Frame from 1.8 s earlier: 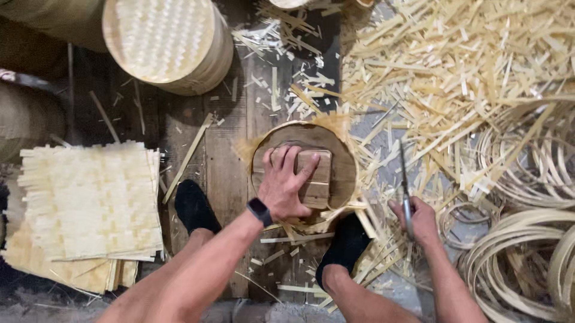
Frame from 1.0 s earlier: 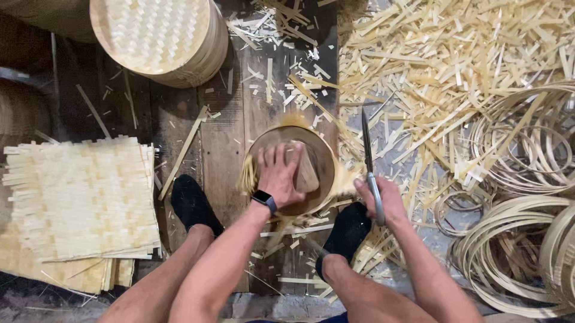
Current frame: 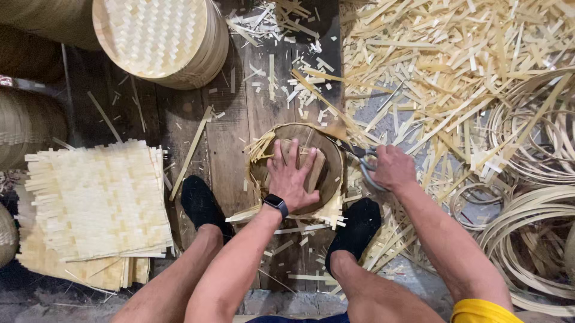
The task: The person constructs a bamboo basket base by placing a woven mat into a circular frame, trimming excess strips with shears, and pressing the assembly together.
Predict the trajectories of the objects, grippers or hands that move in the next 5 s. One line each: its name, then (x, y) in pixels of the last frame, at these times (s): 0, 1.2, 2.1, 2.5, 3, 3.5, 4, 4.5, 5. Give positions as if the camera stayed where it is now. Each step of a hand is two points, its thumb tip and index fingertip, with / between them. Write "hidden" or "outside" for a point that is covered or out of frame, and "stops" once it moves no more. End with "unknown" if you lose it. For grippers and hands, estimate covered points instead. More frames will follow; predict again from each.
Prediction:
large metal shears: (361, 154) (361, 153) (360, 148) (358, 149) (359, 154) (345, 149) (353, 151) (358, 152) (350, 152)
round wooden mold with block base: (298, 170) (300, 174) (301, 175) (301, 177) (301, 177) (301, 178) (299, 181) stops
round woven bamboo tray: (298, 170) (300, 174) (301, 175) (301, 177) (301, 177) (301, 178) (299, 181) stops
left hand: (315, 195)/(315, 149) (327, 193)/(303, 148) (314, 213)/(322, 161) (332, 174)/(284, 148) (330, 187)/(302, 147) (321, 202)/(320, 155) (318, 208)/(329, 163) (326, 198)/(313, 155) (319, 212)/(329, 168)
right hand: (363, 163)/(380, 155) (370, 161)/(382, 156) (365, 156)/(381, 147) (366, 159)/(381, 147) (371, 157)/(380, 146) (354, 154)/(362, 141) (361, 158)/(370, 145) (366, 159)/(380, 156) (358, 163)/(377, 151)

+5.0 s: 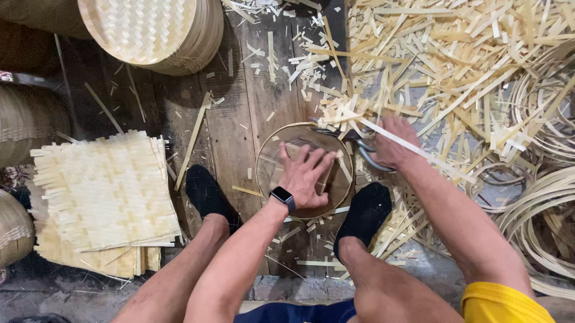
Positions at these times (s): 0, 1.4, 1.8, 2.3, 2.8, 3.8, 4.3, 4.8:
large metal shears: (356, 136) (422, 117) stops
round wooden mold with block base: (304, 170) (308, 178) (305, 178) (307, 176) (303, 157) (327, 138) (333, 144) (343, 155)
round woven bamboo tray: (304, 170) (310, 175) (307, 176) (306, 176) (302, 158) (303, 133) (312, 128) (222, 148)
left hand: (323, 200)/(334, 154) (317, 131)/(312, 130) (284, 120)/(281, 118) (265, 164)/(261, 163) (273, 180)/(277, 180) (288, 155)/(285, 133) (300, 142)/(300, 121) (166, 123)/(181, 124)
right hand: (364, 148)/(384, 134) (346, 164)/(351, 159) (347, 163)/(360, 158) (350, 168)/(357, 168) (339, 175)/(340, 178) (310, 163)/(346, 121) (314, 173)/(349, 127) (371, 170)/(356, 152)

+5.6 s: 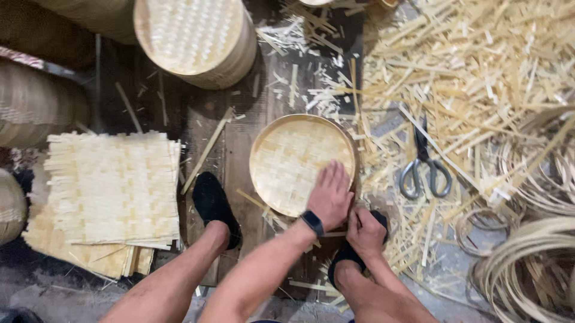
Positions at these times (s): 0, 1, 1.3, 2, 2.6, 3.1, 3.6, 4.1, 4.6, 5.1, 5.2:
round woven bamboo tray: (302, 166) (184, 10) (181, 11) (205, 30) stops
square woven bamboo mat: (114, 188) (114, 188) (114, 188) (117, 182) (283, 125) (319, 157) (307, 157) (329, 177) (332, 165) stops
thin bamboo hoop: hidden hidden hidden hidden hidden hidden hidden outside (410, 305) (389, 296) (390, 285)
left hand: (351, 194)/(344, 169) (207, 75)/(215, 61) (206, 82)/(201, 57) (158, 179)/(158, 181) (295, 211)/(306, 187) (272, 167)/(265, 162) (269, 169)/(250, 157) (296, 158)/(280, 136) (392, 243)/(399, 220) (336, 164)/(345, 215) (339, 163)/(348, 203)
right hand: (352, 211)/(353, 210) (357, 210)/(358, 210) (359, 211)/(360, 210) (364, 214)/(366, 211) (370, 192)/(372, 192) (359, 180)/(369, 183) outside outside (446, 250)/(459, 239) (350, 212)/(351, 209) (354, 203)/(362, 192)

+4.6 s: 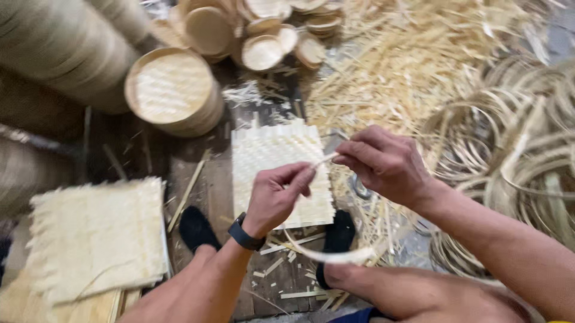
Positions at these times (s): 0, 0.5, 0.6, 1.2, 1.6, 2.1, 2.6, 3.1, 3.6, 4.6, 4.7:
thin bamboo hoop: (337, 208) (333, 229) (334, 227) (285, 185) (284, 181) (284, 191) (274, 183) (275, 184) (275, 185) (271, 183) (271, 179)
left hand: (314, 171)/(319, 167) (273, 148)/(290, 187) (276, 152)/(290, 181) (223, 155)/(226, 171) (223, 162)/(233, 172) (228, 170)/(240, 172) (220, 159)/(231, 172) (235, 193)/(230, 189) (236, 193)/(230, 191) (229, 183)/(224, 178) (254, 156)/(251, 149)
right hand: (338, 158)/(340, 146) (291, 180)/(290, 174) (294, 177)/(296, 166) (332, 131)/(321, 145) (336, 142)/(327, 160) (326, 154)/(322, 156) (319, 162)/(314, 169) (312, 176)/(317, 172) (314, 177)/(318, 172) (291, 190)/(302, 168) (257, 221)/(259, 191)

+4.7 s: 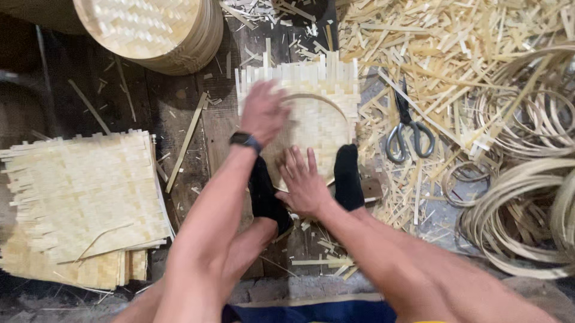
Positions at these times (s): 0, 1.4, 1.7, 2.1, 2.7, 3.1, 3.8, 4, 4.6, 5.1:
large metal shears: (405, 119) (405, 119) (405, 119) (405, 119) (410, 136) (404, 172) (368, 161) (363, 151) (362, 142) (354, 138)
round wooden mold with block base: hidden hidden hidden (298, 159) (303, 160) (302, 153) (303, 156) (306, 158) (307, 163) (309, 165)
square woven bamboo mat: (298, 124) (307, 151) (300, 151) (286, 133) (300, 156) (299, 153) (300, 156) (303, 158) (304, 163) (306, 165)
thin bamboo hoop: (301, 142) (308, 149) (302, 150) (288, 134) (303, 160) (302, 153) (303, 156) (306, 158) (307, 163) (309, 165)
left hand: (282, 109)/(279, 98) (285, 92)/(277, 102) (269, 103)/(262, 124) (276, 121)/(254, 110) (297, 193)/(281, 159) (328, 181)/(309, 128) (332, 175)/(297, 131) (333, 180)/(301, 132) (321, 197)/(318, 140) (323, 185)/(292, 137)
right hand: (280, 192)/(285, 157) (334, 100)/(336, 122) (334, 101)/(333, 122) (445, 86)/(456, 91) (397, 163)/(416, 150) (387, 186)/(399, 192) (363, 168)/(377, 163) (361, 160)/(378, 158) (361, 152)/(379, 146) (360, 147)/(370, 139)

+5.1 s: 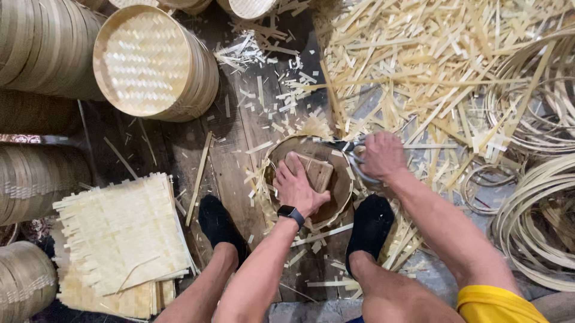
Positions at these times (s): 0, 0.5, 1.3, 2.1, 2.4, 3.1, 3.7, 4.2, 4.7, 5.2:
large metal shears: (349, 148) (358, 150) (345, 156) (346, 153) (355, 155) (350, 147) (358, 151) (353, 161) (356, 160) (348, 158)
round wooden mold with block base: (308, 179) (303, 184) (301, 186) (302, 186) (301, 185) (297, 187) (299, 187) (300, 185) (302, 188) (300, 191)
square woven bamboo mat: (308, 179) (303, 184) (301, 186) (302, 186) (301, 185) (297, 187) (299, 187) (300, 185) (302, 188) (300, 191)
thin bamboo hoop: (308, 179) (303, 184) (301, 186) (302, 186) (301, 185) (297, 187) (299, 187) (300, 185) (302, 188) (300, 191)
left hand: (325, 197)/(289, 154) (312, 211)/(305, 155) (325, 197)/(294, 159) (318, 204)/(306, 160) (317, 207)/(311, 162) (324, 190)/(278, 164) (323, 214)/(300, 163) (337, 195)/(295, 160) (328, 220)/(313, 166) (315, 230)/(321, 175)
right hand: (361, 156)/(371, 147) (367, 156)/(380, 152) (352, 165)/(374, 158) (352, 165)/(369, 153) (362, 164)/(377, 152) (361, 157)/(369, 153) (365, 156)/(373, 147) (368, 161)/(372, 148) (364, 164)/(370, 156) (360, 162)/(368, 152)

